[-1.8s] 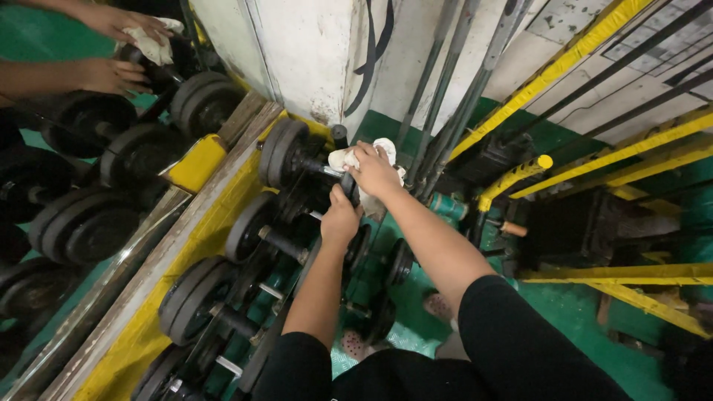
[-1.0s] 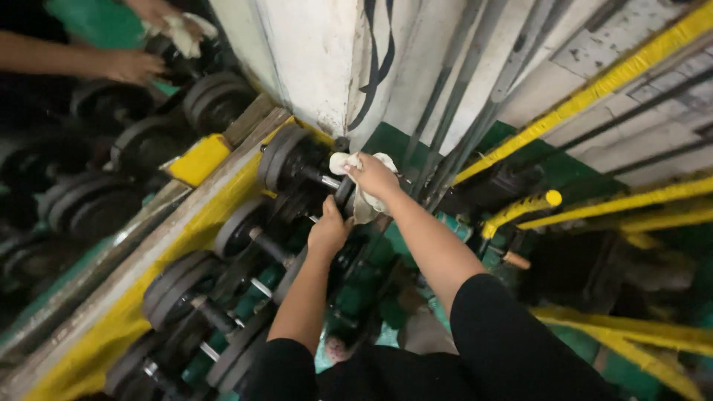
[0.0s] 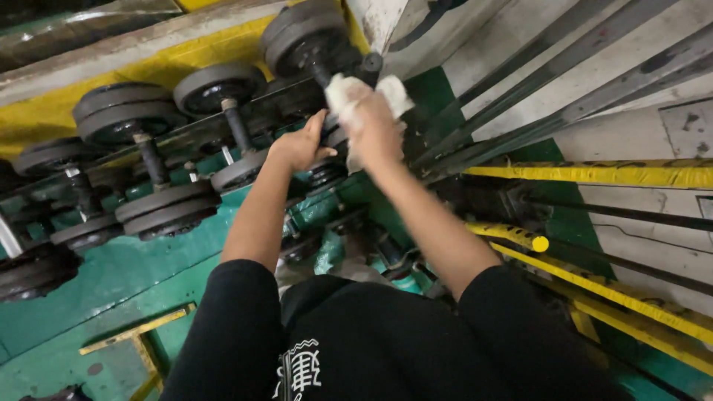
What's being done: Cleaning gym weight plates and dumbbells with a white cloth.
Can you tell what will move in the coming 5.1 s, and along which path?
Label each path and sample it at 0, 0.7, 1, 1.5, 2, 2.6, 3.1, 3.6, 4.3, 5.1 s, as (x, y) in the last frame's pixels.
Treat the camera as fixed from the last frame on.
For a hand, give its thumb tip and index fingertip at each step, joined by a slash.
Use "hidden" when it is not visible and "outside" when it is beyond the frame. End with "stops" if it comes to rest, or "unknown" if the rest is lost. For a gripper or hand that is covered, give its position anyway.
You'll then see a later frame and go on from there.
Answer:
white cloth: (363, 105) (396, 120) (372, 135) (233, 166) (301, 174) (163, 204) (178, 205) (155, 210) (193, 206) (163, 108)
left hand: (334, 155)/(321, 116) (339, 157)/(324, 117) (336, 155)/(317, 112) (224, 176)/(220, 158) (226, 174)/(203, 154) (131, 232)/(123, 214) (147, 226)/(120, 205) (94, 249)/(88, 222) (99, 200)/(67, 181) (127, 145)/(83, 124)
right hand: (347, 122)/(351, 99) (403, 98)/(411, 97) (369, 140)/(385, 120) (230, 190)/(208, 168) (301, 154)/(311, 145) (175, 224)/(147, 205) (195, 232)/(163, 205) (123, 243)/(103, 228) (214, 228)/(186, 203) (159, 98)/(147, 74)

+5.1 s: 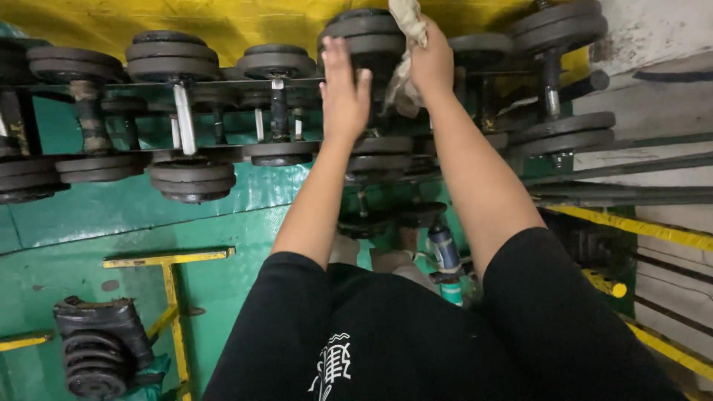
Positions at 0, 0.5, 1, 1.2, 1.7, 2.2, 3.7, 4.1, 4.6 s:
white cloth: (407, 50) (388, 41) (420, 57) (437, 93) (426, 177) (272, 142) (316, 108) (229, 25) (279, 51)
left hand: (369, 76)/(343, 39) (325, 69)/(300, 52) (337, 70)/(315, 51) (337, 117)/(318, 94) (293, 164)/(252, 136) (267, 170)/(243, 134) (230, 170)/(203, 126) (269, 113)/(246, 73) (261, 107)/(240, 57)
right hand: (411, 39)/(414, 12) (337, 63)/(330, 37) (421, 80)/(418, 54) (442, 112)/(436, 81) (448, 192)/(421, 172) (251, 178)/(224, 149) (322, 126)/(333, 101) (246, 44)/(244, 2) (305, 83)/(272, 53)

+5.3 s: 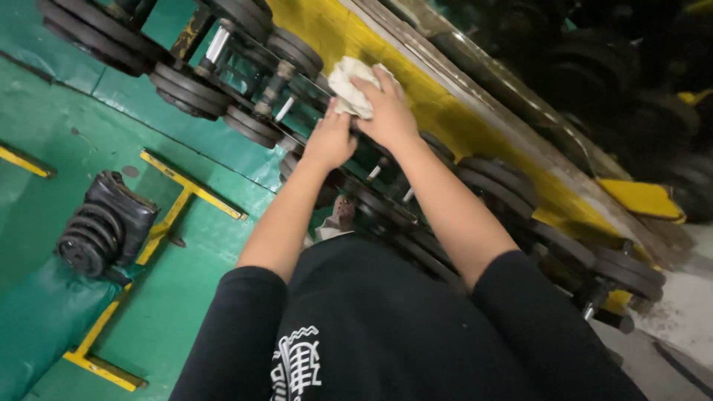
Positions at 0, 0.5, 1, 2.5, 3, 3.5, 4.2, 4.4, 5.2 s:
white cloth: (356, 86) (384, 105) (340, 76) (342, 195) (328, 174) (226, 122) (257, 126) (264, 130) (280, 31)
left hand: (352, 139)/(348, 109) (352, 141)/(344, 89) (322, 194)/(308, 150) (299, 187)/(294, 151) (275, 168)/(267, 144) (231, 146)/(210, 116) (237, 153)/(236, 106) (239, 160)/(233, 103) (272, 143)/(259, 91)
right hand: (357, 122)/(351, 79) (395, 124)/(386, 106) (334, 91)/(339, 73) (347, 214)/(332, 212) (341, 192)/(325, 178) (243, 151)/(211, 133) (266, 155)/(239, 140) (279, 159)/(252, 142) (286, 59)/(267, 29)

